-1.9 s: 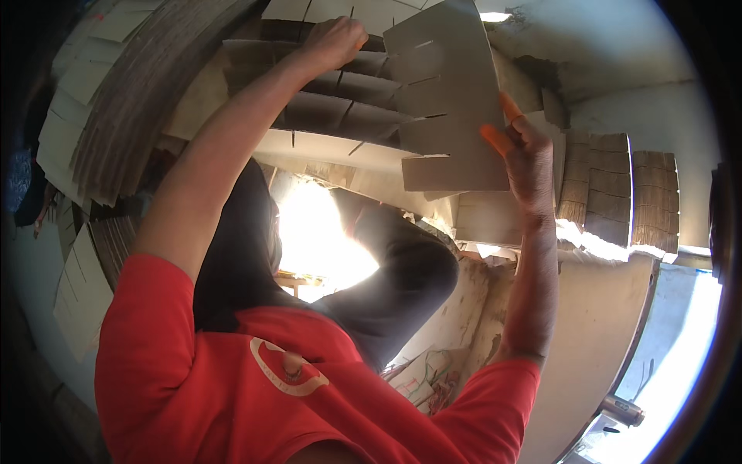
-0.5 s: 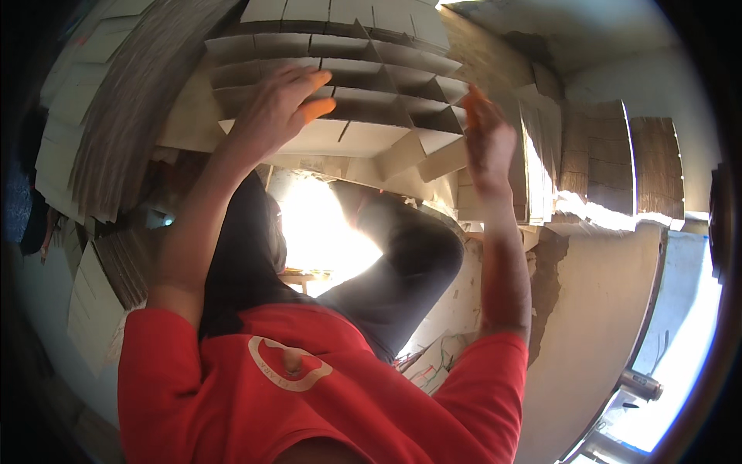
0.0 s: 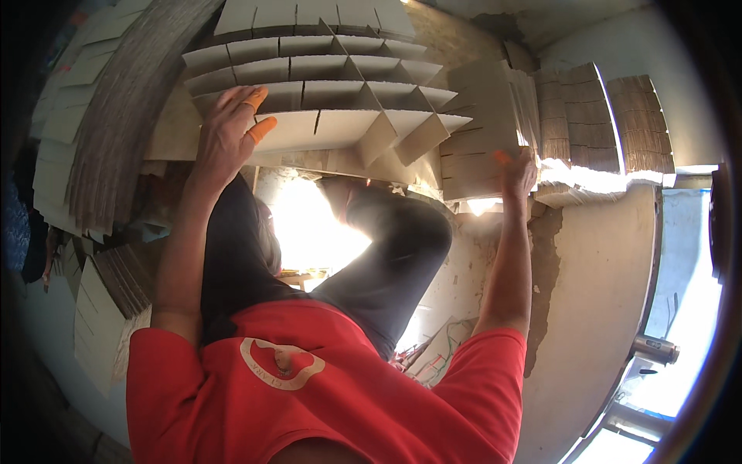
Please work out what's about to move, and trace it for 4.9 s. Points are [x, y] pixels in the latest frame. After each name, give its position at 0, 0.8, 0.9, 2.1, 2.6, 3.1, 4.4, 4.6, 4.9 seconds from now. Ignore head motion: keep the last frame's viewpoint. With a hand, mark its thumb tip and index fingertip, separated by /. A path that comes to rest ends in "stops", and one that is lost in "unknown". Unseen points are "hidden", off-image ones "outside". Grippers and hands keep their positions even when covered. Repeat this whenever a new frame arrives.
cardboard divider grid: [330, 95] [283, 91] [283, 91] [297, 91] [327, 90] [330, 91] [275, 104] [274, 100] [274, 95]
short slotted cardboard sheet: [364, 88] hidden hidden [352, 72] [368, 86] [366, 88] hidden hidden hidden
short slotted cardboard sheet: [478, 128] [338, 47] [334, 50] [297, 81] [306, 87] [307, 88] hidden hidden hidden
short slotted cardboard sheet: hidden hidden hidden [469, 140] [469, 140] [475, 137] [246, 62] [241, 72] [234, 69]
left hand: [266, 120]/[264, 88] [278, 127]/[278, 115] [278, 127]/[278, 115] [280, 120]/[278, 109] [249, 125]/[247, 97] [244, 127]/[241, 103] [237, 129]/[236, 121] [237, 128]/[237, 119] [238, 125]/[238, 115]
right hand: [503, 152]/[520, 149] [391, 65]/[408, 25] [389, 66]/[405, 26] [328, 133]/[323, 89] [495, 136]/[509, 126] [499, 156]/[515, 155] [296, 52]/[304, 14] [289, 70]/[284, 55] [271, 90]/[258, 52]

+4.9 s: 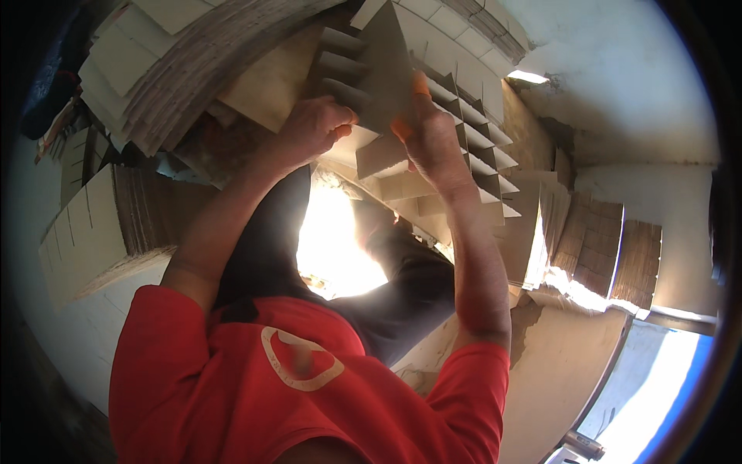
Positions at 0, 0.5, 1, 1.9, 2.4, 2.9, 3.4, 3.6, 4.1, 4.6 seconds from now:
cardboard divider grid: [400, 125] [405, 119] [408, 118] outside outside outside outside outside hidden hidden
short slotted cardboard sheet: hidden [510, 229] [510, 229] [510, 229] [510, 229] [525, 231] [574, 160] [569, 138] [549, 140] [550, 140]
long slotted cardboard strip: hidden hidden hidden [426, 50] [426, 50] [426, 50] [426, 50] [421, 50] [418, 55] [405, 70]
left hand: [347, 128]/[353, 120] [351, 130]/[355, 118] [367, 101]/[402, 59] outside outside [333, 68]/[345, 48] [439, 87]/[447, 63] [457, 93]/[466, 72] [454, 86]/[462, 83] [445, 92]/[455, 87]
right hand: [401, 120]/[408, 80] [369, 146]/[378, 111] [457, 116]/[476, 114] [526, 214]/[545, 200] [506, 239]/[519, 238] [527, 244]/[529, 247] [539, 195]/[540, 196] [543, 182]/[543, 182] [522, 178]/[524, 178] [515, 180]/[517, 178]

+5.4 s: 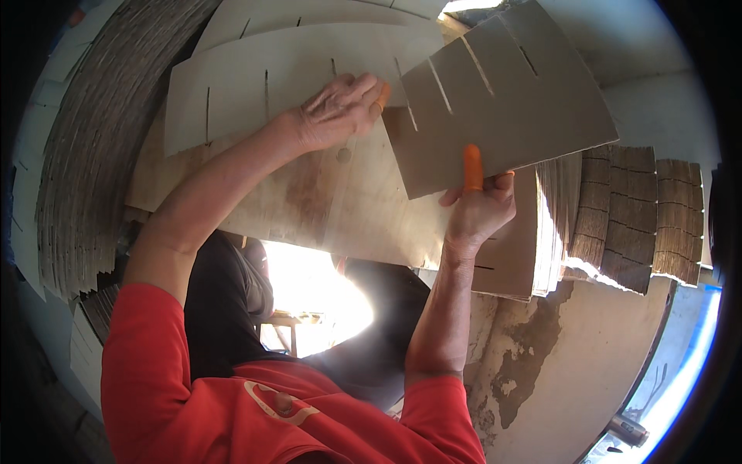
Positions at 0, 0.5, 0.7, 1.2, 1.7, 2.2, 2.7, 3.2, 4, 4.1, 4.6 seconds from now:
short slotted cardboard sheet: [499, 102] [500, 98] [493, 99] [478, 98] [475, 100] [469, 87] [470, 109] [467, 105] [464, 100] [466, 99] [476, 110]
long slotted cardboard strip: [299, 79] [302, 129] [300, 141] [316, 160] [313, 159] [319, 184] hidden hidden hidden hidden hidden
long slotted cardboard strip: [313, 12] [313, 12] [313, 12] [320, 32] [314, 51] [305, 93] [324, 156] [324, 150] [325, 151] [324, 154] hidden
long slotted cardboard strip: hidden hidden hidden hidden hidden [316, 31] [316, 31] [314, 45] [311, 52] [311, 54] [322, 126]
left hand: [359, 113]/[375, 95] [371, 171]/[380, 161] [376, 188]/[382, 180] [351, 68]/[354, 64] [367, 88]/[378, 81] [377, 130]/[376, 132] [399, 105]/[390, 74] [357, 58]/[363, 57] [370, 68]/[372, 66] [375, 85]/[380, 80] [403, 188]/[405, 173]
right hand: [471, 164]/[474, 156] [463, 174]/[463, 159] [456, 181]/[456, 160] [444, 174]/[444, 165] [437, 155]/[443, 173] [435, 148]/[441, 164] [450, 159]/[453, 171] [446, 152]/[451, 174] [445, 155]/[443, 157] [446, 155]/[444, 157] [463, 166]/[467, 168]

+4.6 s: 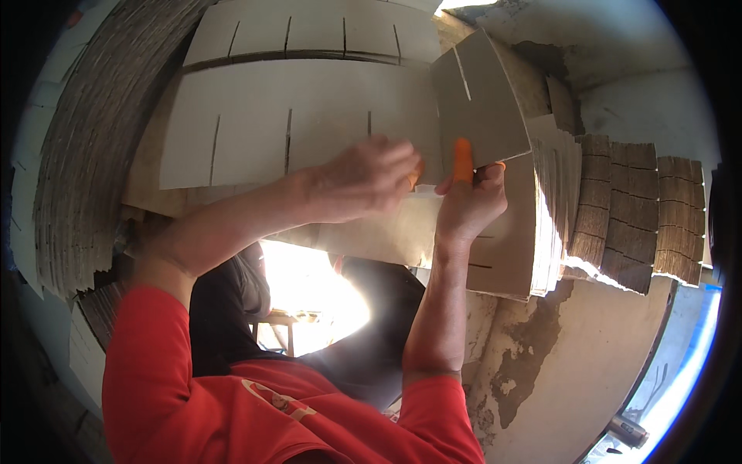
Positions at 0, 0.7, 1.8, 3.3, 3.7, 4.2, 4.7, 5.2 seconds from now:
short slotted cardboard sheet: [473, 104] [472, 104] [465, 92] [448, 176] [459, 204] [457, 207] [435, 270] hidden
long slotted cardboard strip: hidden hidden hidden [334, 194] [353, 213] [353, 206] [337, 226] [333, 226]
long slotted cardboard strip: hidden hidden hidden [340, 161] [368, 182] [353, 172] [341, 188] [333, 182]
long slotted cardboard strip: [313, 122] [332, 139] [319, 163] [345, 135] [379, 156] [353, 144] [336, 149] [322, 145]
long slotted cardboard strip: [313, 29] [309, 34] [294, 44] [344, 110] [388, 130] [351, 118] [330, 121] [311, 118]
short slotted cardboard sheet: [504, 232] [504, 232] [504, 232] [504, 232] [501, 223] [529, 208] [515, 244] [463, 219]
left hand: [399, 185]/[401, 170] [354, 48]/[352, 48] [378, 82]/[400, 66] [308, 129]/[296, 62] [358, 185]/[382, 108] [308, 184]/[316, 164] [314, 212]/[319, 198] [314, 213]/[319, 199]
right hand: [461, 162]/[464, 164] [457, 173]/[464, 177] [445, 161]/[492, 131] [527, 230]/[561, 221] [504, 246]/[541, 230] [540, 246]/[554, 244] [554, 253]/[608, 208] [512, 237]/[564, 188]

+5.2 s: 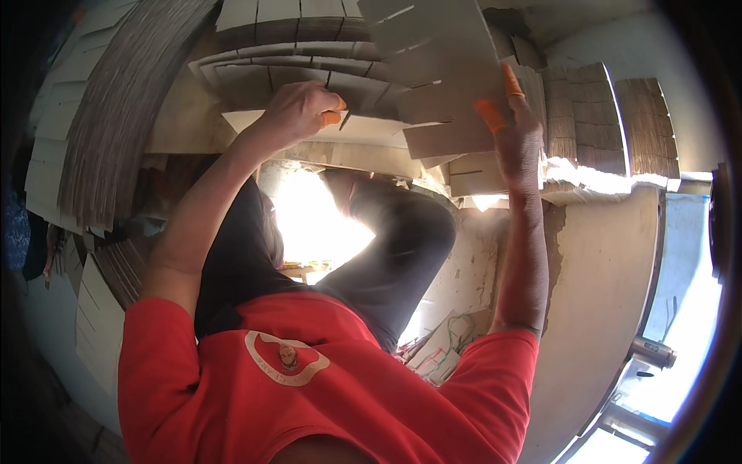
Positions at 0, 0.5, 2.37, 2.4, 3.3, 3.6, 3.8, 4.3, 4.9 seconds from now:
short slotted cardboard sheet: hidden hidden [434, 141] [436, 142] [442, 105] [444, 103] [444, 100] [438, 149] [434, 146]
long slotted cardboard strip: [348, 130] [342, 128] [323, 134] [325, 135] [352, 127] [353, 127] [352, 128] [343, 130] [337, 130]
long slotted cardboard strip: [348, 90] [341, 100] [303, 93] [305, 94] [355, 98] [355, 98] [349, 95] [329, 94] [325, 91]
long slotted cardboard strip: [339, 66] [338, 73] [312, 63] [314, 63] [351, 70] [348, 67] [342, 65] [312, 64] [309, 61]
long slotted cardboard strip: [330, 49] [331, 52] [305, 41] [307, 41] [335, 44] [339, 43] [333, 43] [299, 39] [295, 40]
short slotted cardboard sheet: [441, 75] [441, 70] [385, 68] [387, 69] [391, 91] [387, 87] [389, 87] hidden hidden
short slotted cardboard sheet: [478, 174] [478, 174] [478, 174] [478, 174] [479, 136] [488, 127] [503, 114] [385, 50] [358, 51]
left hand: [333, 117]/[336, 107] [315, 84]/[326, 78] [361, 111]/[360, 92] [364, 129]/[364, 114] [380, 87]/[377, 46] [331, 83]/[331, 51] [305, 116]/[305, 85] [308, 124]/[312, 114] [310, 121]/[315, 113]
right hand: [482, 104]/[508, 65] [481, 103]/[505, 63] [420, 111]/[413, 62] [421, 110]/[414, 62] [494, 161]/[519, 148] [515, 153]/[529, 154] [534, 145]/[543, 151] [453, 70]/[469, 32] [422, 62]/[431, 26]

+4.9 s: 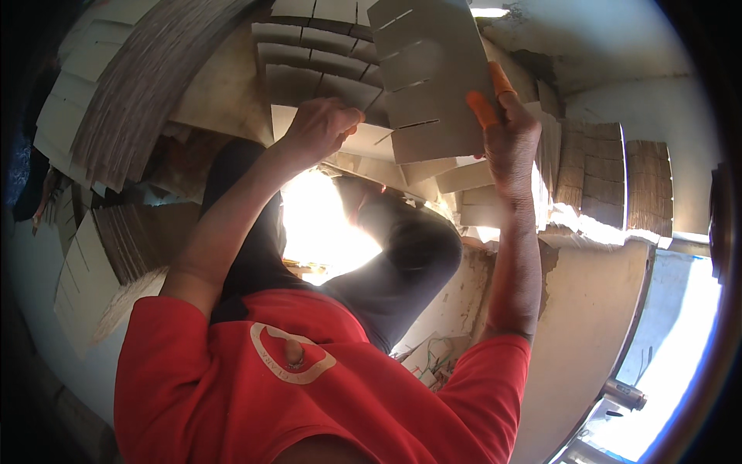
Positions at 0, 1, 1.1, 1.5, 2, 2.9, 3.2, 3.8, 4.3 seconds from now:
short slotted cardboard sheet: [461, 175] [459, 117] [471, 121] [474, 131] [470, 123] [450, 178] [448, 179] [458, 101] [460, 103]
long slotted cardboard strip: [373, 142] [380, 137] [384, 138] [384, 138] [376, 136] [345, 143] [348, 143] [364, 131] [363, 130]
long slotted cardboard strip: [371, 102] [382, 105] [383, 104] [385, 106] [377, 102] [306, 84] [304, 80] stops
long slotted cardboard strip: [362, 70] [376, 75] [377, 74] [385, 78] [376, 73] [295, 55] [294, 53] stops
long slotted cardboard strip: [354, 45] [371, 50] [373, 50] [384, 54] [370, 50] [285, 31] [282, 30] stops
short slotted cardboard sheet: [431, 79] [378, 93] [381, 93] [384, 96] [383, 96] hidden hidden hidden hidden
short slotted cardboard sheet: [481, 206] [481, 206] [481, 206] [504, 170] [576, 117] [334, 53] [330, 49] [312, 54] [315, 57]
left hand: [350, 128]/[357, 121] [353, 128]/[364, 105] [336, 127]/[348, 98] [314, 121]/[323, 90] [306, 121]/[309, 97] [310, 117]/[314, 106] [311, 114]/[313, 108] [313, 111]/[317, 102] [314, 113]/[319, 103]
right hand: [474, 99]/[488, 68] [462, 128]/[477, 106] [515, 155]/[528, 143] [514, 191]/[533, 190] [571, 155]/[584, 156] [405, 65]/[422, 29] [397, 60]/[406, 23] [345, 71]/[336, 36] [354, 81]/[348, 58]

